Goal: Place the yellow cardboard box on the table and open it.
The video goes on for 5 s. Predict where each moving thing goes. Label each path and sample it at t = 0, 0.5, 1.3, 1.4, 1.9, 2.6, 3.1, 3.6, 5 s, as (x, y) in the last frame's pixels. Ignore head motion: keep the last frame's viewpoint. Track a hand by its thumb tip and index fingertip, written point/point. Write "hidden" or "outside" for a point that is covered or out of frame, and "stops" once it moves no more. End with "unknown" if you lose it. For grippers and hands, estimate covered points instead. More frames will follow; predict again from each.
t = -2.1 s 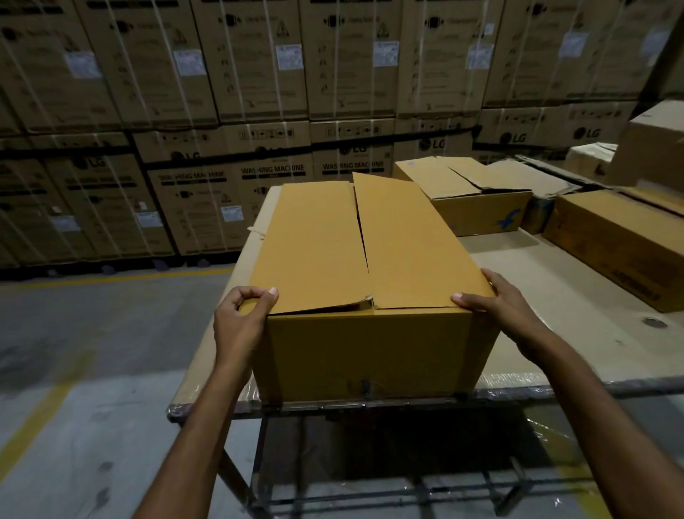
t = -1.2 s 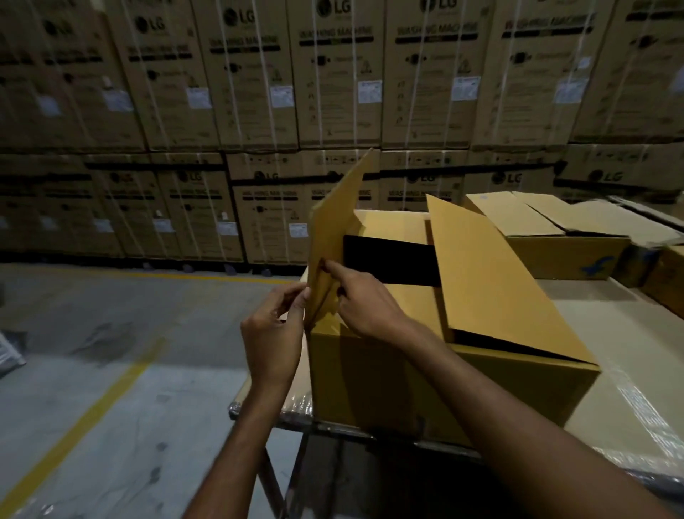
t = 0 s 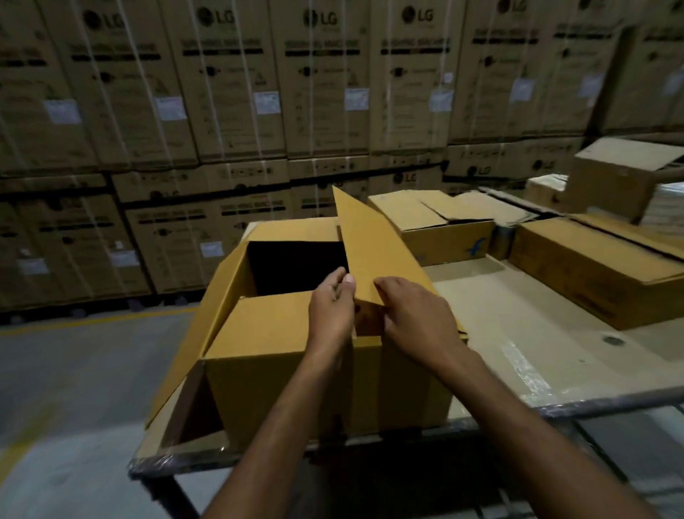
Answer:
large yellow cardboard box: (321, 326) (318, 319) (321, 329) (320, 332) (341, 325) (345, 329) (340, 335) (344, 349) (331, 343)
left hand: (355, 270)/(352, 262) (473, 306)/(476, 293) (346, 286)/(335, 276) (329, 282)/(322, 282) (329, 210)/(318, 211) (294, 362)/(309, 345) (304, 423)/(312, 403) (322, 265)/(325, 260) (276, 245)/(280, 215)
right hand: (383, 302)/(379, 270) (498, 294)/(510, 256) (381, 282)/(375, 272) (372, 281)/(369, 278) (375, 200)/(383, 216) (383, 356)/(354, 356) (359, 389)/(352, 389) (349, 271)/(337, 253) (361, 233)/(356, 211)

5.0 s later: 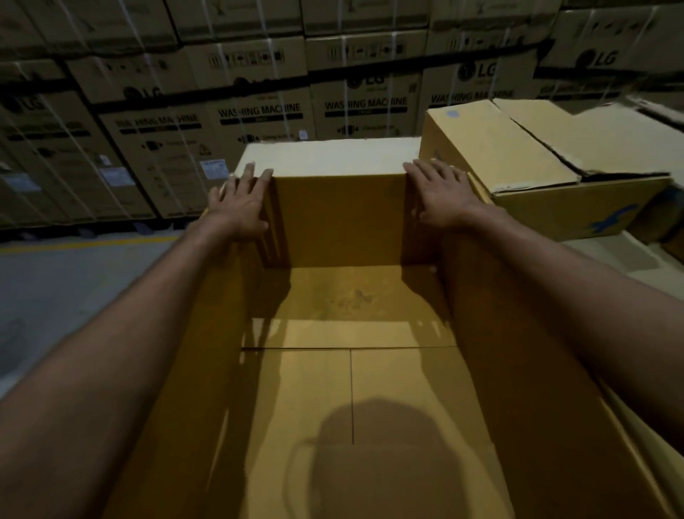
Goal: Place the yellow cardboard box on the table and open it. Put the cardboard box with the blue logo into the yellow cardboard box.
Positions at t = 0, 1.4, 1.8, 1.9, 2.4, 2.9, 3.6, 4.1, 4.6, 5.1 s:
large yellow cardboard box: (353, 342) (276, 343) stops
cardboard box with blue logo: (540, 166) (540, 166) (540, 166) (540, 166) (540, 166) (540, 166) (540, 166) (541, 168) (543, 166) (553, 124)
left hand: (260, 227)/(267, 168) (463, 439)/(440, 359) outside outside outside outside (597, 166)/(561, 155) (533, 172)/(488, 159) (510, 163)/(468, 178) (483, 158)/(480, 187)
right hand: (420, 211)/(414, 162) outside outside outside outside outside (662, 154)/(646, 151) (610, 162)/(617, 150) (619, 145)/(634, 143) (650, 68)/(668, 24)

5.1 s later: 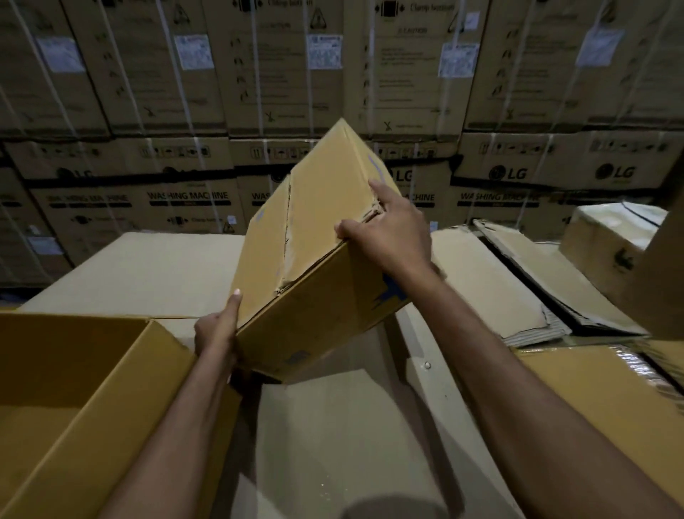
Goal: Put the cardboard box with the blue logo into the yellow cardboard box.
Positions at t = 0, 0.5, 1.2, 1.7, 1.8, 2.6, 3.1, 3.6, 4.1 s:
cardboard box with blue logo: (321, 257) (341, 162) hidden hidden hidden hidden outside outside outside
left hand: (234, 289)/(235, 322) (186, 199)/(145, 192) unknown
right hand: (337, 221)/(373, 173) (501, 203)/(536, 120) unknown

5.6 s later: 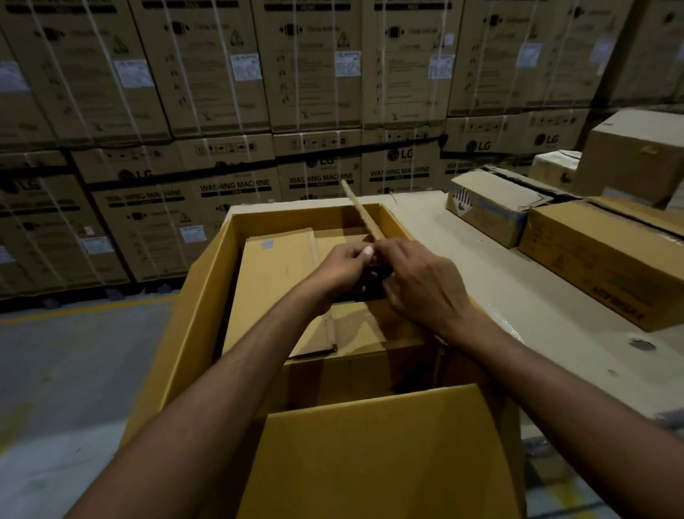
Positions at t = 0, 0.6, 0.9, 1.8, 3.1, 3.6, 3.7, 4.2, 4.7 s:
cardboard box with blue logo: (331, 310) (341, 301) (343, 308) (323, 301) (340, 302) (329, 306) (330, 314) (327, 323) (320, 301)
left hand: (370, 250)/(386, 252) (446, 291)/(448, 262) (407, 299)/(404, 289) (197, 245)/(204, 235) (286, 244)/(281, 253) (270, 362)/(293, 353) (271, 375)/(296, 359) (278, 318)/(282, 288) (264, 239)/(263, 201)
right hand: (384, 275)/(383, 250) (451, 255)/(463, 230) (402, 275)/(410, 258) (242, 285)/(205, 260) (342, 237)/(353, 248) unknown

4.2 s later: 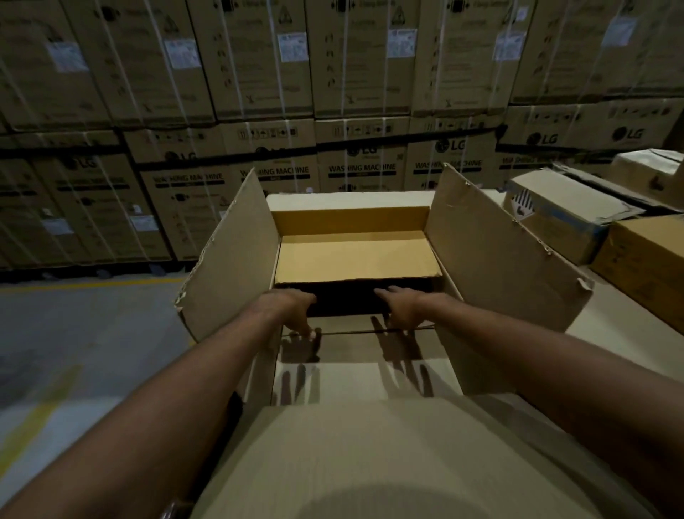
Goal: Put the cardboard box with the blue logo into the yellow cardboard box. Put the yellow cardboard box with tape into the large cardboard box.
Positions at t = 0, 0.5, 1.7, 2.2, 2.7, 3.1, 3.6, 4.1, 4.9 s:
cardboard box with blue logo: (361, 342) (355, 320) (359, 325) (359, 335) (364, 336) (372, 322) (369, 316) stops
left hand: (308, 334)/(314, 298) (298, 241)/(300, 199) (283, 258)/(299, 214) (302, 277)/(304, 240) (307, 276)/(305, 236) (336, 317)/(317, 275) (454, 347)/(421, 295) (683, 398)/(643, 337) outside
right hand: (396, 322)/(375, 287) (387, 227)/(378, 187) (413, 239)/(403, 206) (416, 260)/(418, 249) (458, 250)/(461, 228) (525, 270)/(516, 245) (555, 302)/(557, 291) outside outside

